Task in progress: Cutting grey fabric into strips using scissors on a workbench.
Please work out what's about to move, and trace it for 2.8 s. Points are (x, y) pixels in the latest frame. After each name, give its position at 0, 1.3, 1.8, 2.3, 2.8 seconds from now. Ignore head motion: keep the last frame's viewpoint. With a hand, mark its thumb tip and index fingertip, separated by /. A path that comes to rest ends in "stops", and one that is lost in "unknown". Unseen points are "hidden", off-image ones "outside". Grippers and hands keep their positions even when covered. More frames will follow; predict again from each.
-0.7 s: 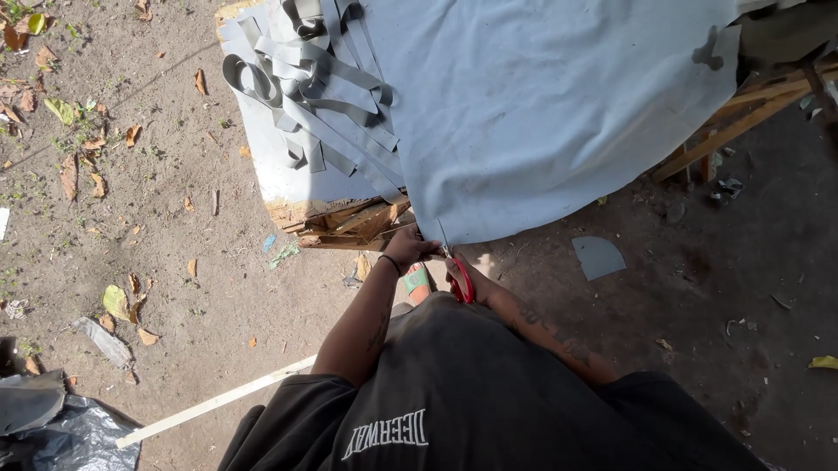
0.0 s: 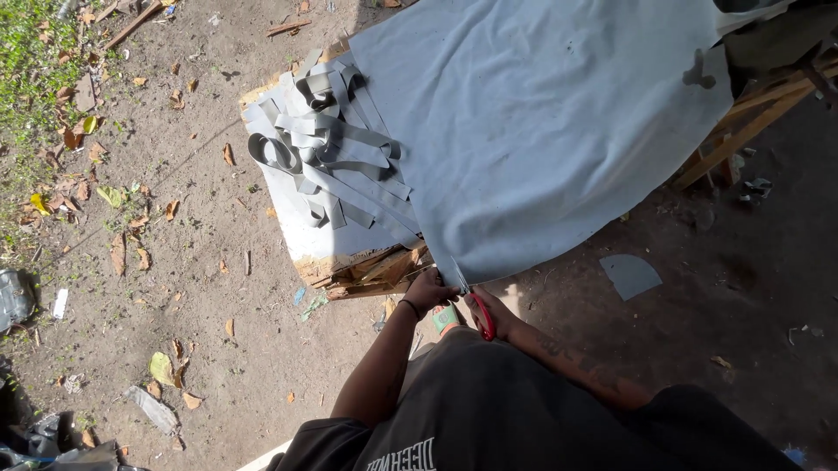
red-handled scissors: (478, 309) (462, 277) (458, 263) (454, 245) (448, 229)
large grey fabric sheet: (537, 131) (535, 105) (540, 96) (540, 89) (542, 82)
left hand: (463, 289)/(453, 279) (461, 300)/(452, 288) (460, 303)/(452, 291) (457, 303)/(453, 291) (450, 302)/(448, 285)
right hand: (463, 294)/(463, 300) (446, 261)/(448, 254) (445, 246)/(450, 240) (442, 225)/(450, 221) (435, 214)/(433, 219)

